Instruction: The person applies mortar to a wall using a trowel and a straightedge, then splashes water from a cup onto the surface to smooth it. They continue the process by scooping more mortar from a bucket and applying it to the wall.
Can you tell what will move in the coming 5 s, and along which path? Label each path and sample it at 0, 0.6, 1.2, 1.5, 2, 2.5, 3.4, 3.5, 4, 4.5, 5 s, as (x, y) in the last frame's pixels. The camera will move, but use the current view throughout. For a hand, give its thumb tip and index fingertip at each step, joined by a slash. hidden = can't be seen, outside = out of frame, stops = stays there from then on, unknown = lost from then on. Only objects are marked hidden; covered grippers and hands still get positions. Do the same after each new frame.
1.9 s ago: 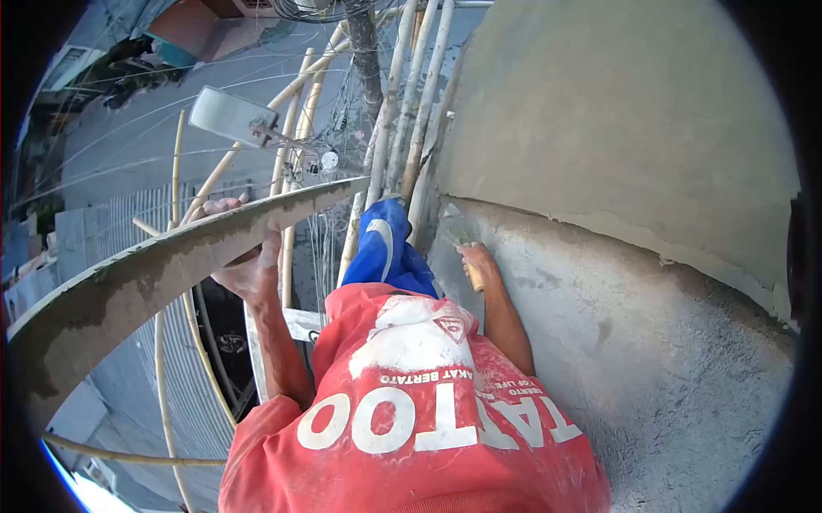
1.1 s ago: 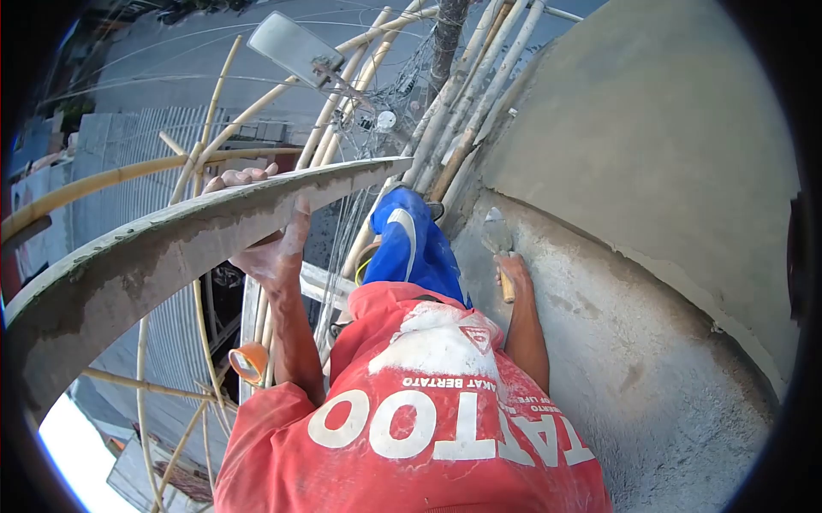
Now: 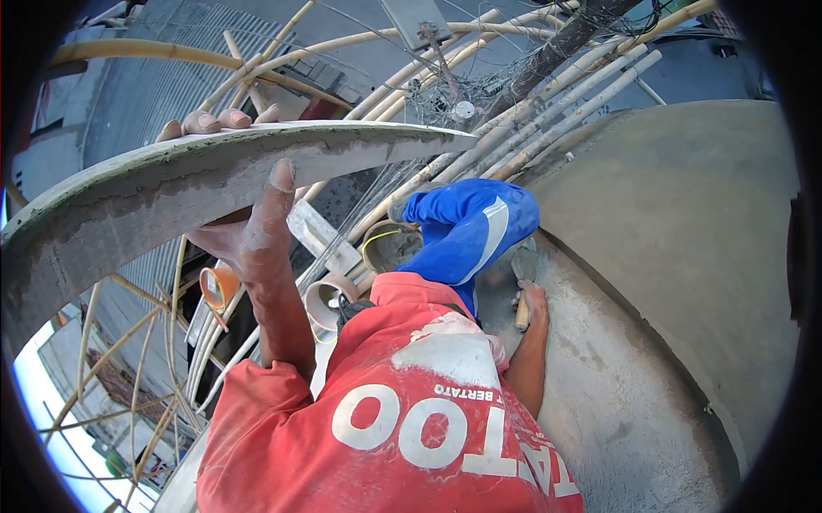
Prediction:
long metal straightedge: (221, 169) (294, 121) (462, 62) (485, 61) (431, 70) (374, 83) (149, 352) (149, 352) (143, 350) (153, 361) (166, 374)
pointed trowel with wooden handle: (525, 277) (527, 277) (529, 278) (524, 279) (527, 278) (526, 279) (524, 272) (528, 267) (509, 250) (526, 301) (525, 304)
left hand: (289, 176)/(174, 126) (332, 135)/(206, 71) (494, 85)/outside (514, 88)/outside (461, 95)/outside (398, 105)/(330, 7) (153, 357)/(123, 354) (154, 354)/(129, 353) (154, 345)/(133, 346) (160, 352)/(146, 357) (170, 367)/(158, 376)
right hand: (520, 281)/(520, 286) (522, 282)/(520, 288) (522, 281)/(520, 287) (517, 282)/(516, 287) (521, 283)/(520, 287) (520, 284)/(519, 288) (523, 280)/(527, 283) (526, 274)/(530, 277) (505, 262)/(509, 264) (520, 304)/(520, 307) (520, 305)/(520, 306)

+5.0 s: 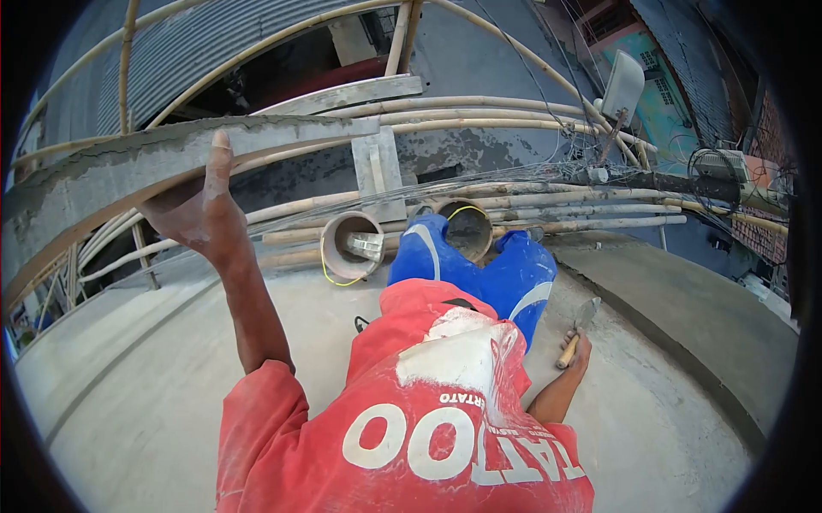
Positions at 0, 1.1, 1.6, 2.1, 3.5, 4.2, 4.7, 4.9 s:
long metal straightedge: (180, 154) (122, 204) (141, 284) (146, 319) (133, 140) (143, 55) (147, 43) (139, 43)
pointed trowel with wooden handle: (581, 327) (576, 331) (572, 328) (578, 320) outside outside outside outside
left hand: (222, 141)/(145, 150) (194, 183)/(121, 207) (188, 253)/(126, 277) (185, 287)/(126, 317) (141, 131)/(104, 160) (152, 45)/(117, 71) (153, 36)/(119, 60) (148, 34)/(113, 59)
right hand: (579, 326)/(572, 328) (578, 303)/(573, 306) (586, 298)/(581, 300) (586, 294)/(581, 297) outside outside outside outside

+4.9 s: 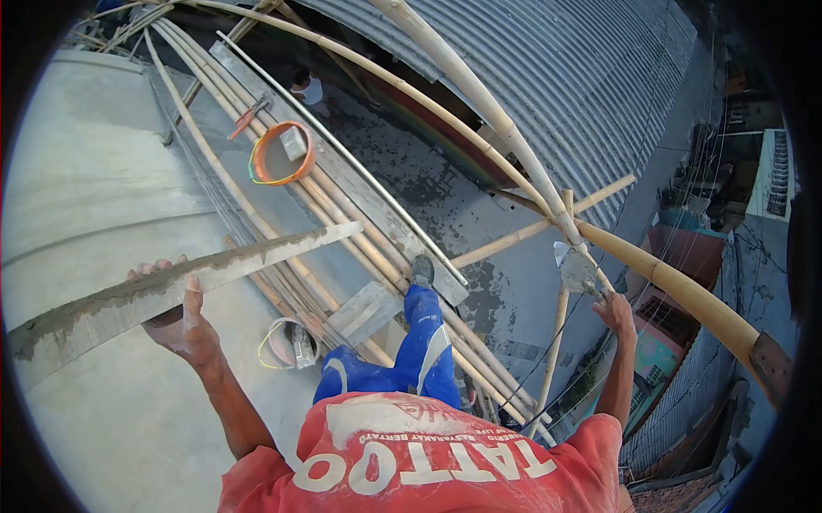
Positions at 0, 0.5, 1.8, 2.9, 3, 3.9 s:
long metal straightedge: (177, 286) (144, 258) (374, 198) (378, 215) (380, 217) (371, 237)
pointed trowel with wooden handle: (584, 276) (613, 284) (339, 243) (386, 193) (398, 197) (433, 223)
left hand: (191, 283)/(137, 268) (145, 271)/(100, 271) (355, 225)/(331, 189) (363, 229)/(356, 198) (369, 227)/(362, 196) (369, 229)/(369, 215)
right hand: (595, 306)/(603, 297) (627, 314)/(633, 307) (338, 311)/(382, 287) (393, 220)/(408, 217) (406, 224)/(419, 220) (437, 238)/(446, 243)

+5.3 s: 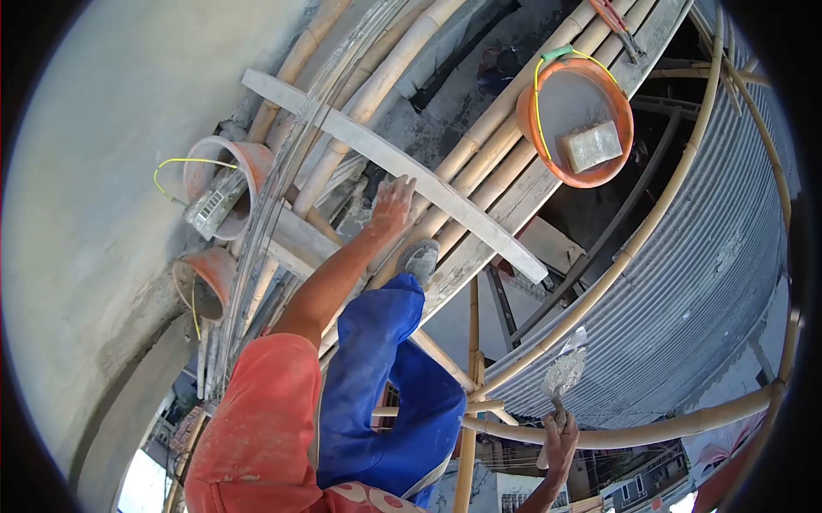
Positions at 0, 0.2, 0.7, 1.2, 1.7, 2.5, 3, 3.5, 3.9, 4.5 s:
long metal straightedge: (411, 173) (385, 155) stops
pointed trowel with wooden handle: (563, 378) (586, 356) (597, 251) (605, 148) (576, 126) (577, 153) (574, 129) (571, 163) stops
rectangular steel finishing trowel: (216, 203) (216, 203) (216, 203) (216, 203) (216, 203) (216, 203) (216, 203) (216, 203) (210, 206) (201, 187)
left hand: (412, 210)/(414, 180) (357, 214)/(353, 189) (340, 289)/(332, 274) (322, 297)/(319, 282) (357, 351)/(350, 342) (368, 376)/(373, 366) (371, 408)/(370, 395) (405, 396)/(386, 382) (383, 394)/(372, 385) (389, 397)/(380, 387)
right hand: (549, 417)/(553, 420) (570, 403)/(574, 403) (588, 309)/(595, 311) (610, 179)/(619, 173) (574, 135)/(584, 134) (564, 160)/(575, 144) (548, 132)/(549, 116) (312, 195)/(323, 185) (214, 215)/(203, 194) (200, 189)/(195, 177)

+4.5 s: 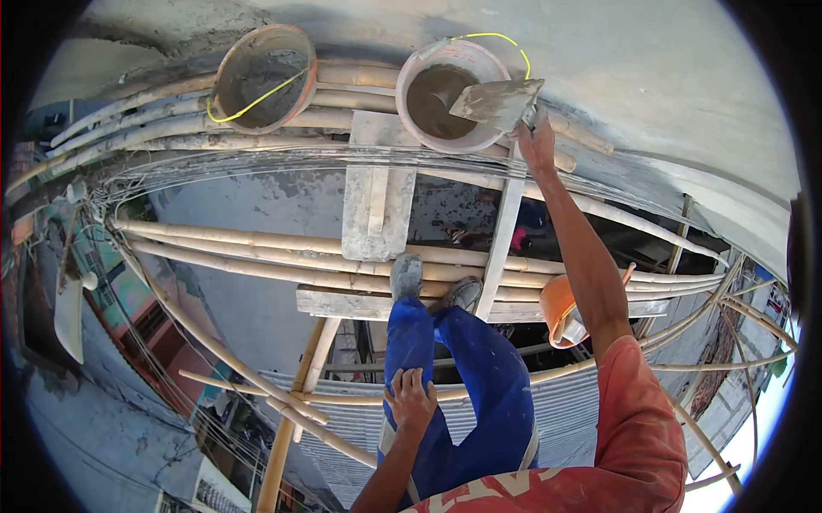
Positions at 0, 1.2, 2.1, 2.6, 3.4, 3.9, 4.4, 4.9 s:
rectangular steel finishing trowel: (498, 104) (591, 314) (589, 309) (583, 312) (583, 312) (583, 312) (583, 312) hidden
pale pink bucket with yellow handle: (453, 96) (453, 96) (453, 96) (453, 96) (458, 94) (467, 83) (510, 117) (521, 251)
left hand: (429, 385)/(418, 372) (424, 371)/(418, 356) (441, 379)/(433, 363) (449, 409)/(419, 390) (375, 424)/(372, 417) (374, 426)/(369, 418) (366, 359)/(359, 354) (387, 216)/(367, 199)
right hand: (518, 122)/(524, 111) (596, 328)/(603, 323) (595, 313)/(600, 304) (578, 198)/(577, 193) (497, 61)/(501, 70) (503, 41)/(514, 55) (668, 71)/(681, 109) (666, 277)/(650, 300)

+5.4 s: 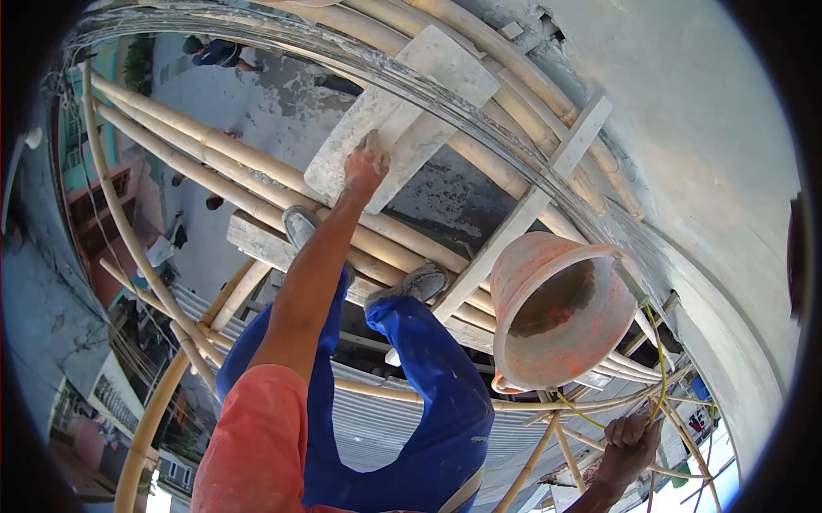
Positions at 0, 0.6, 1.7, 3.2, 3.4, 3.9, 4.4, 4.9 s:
pale pink bucket with yellow handle: (560, 313) (586, 307) (514, 323) outside outside (142, 450) hidden hidden
rectangular wooden float: (399, 122) (309, 156) (276, 216) hidden hidden hidden hidden hidden
left hand: (386, 157)/(375, 130) (296, 180)/(285, 154) (283, 264)/(257, 251) unknown
right hand: (661, 419)/(638, 439) (698, 404)/(674, 420) (678, 462)/(655, 478) outside outside unknown

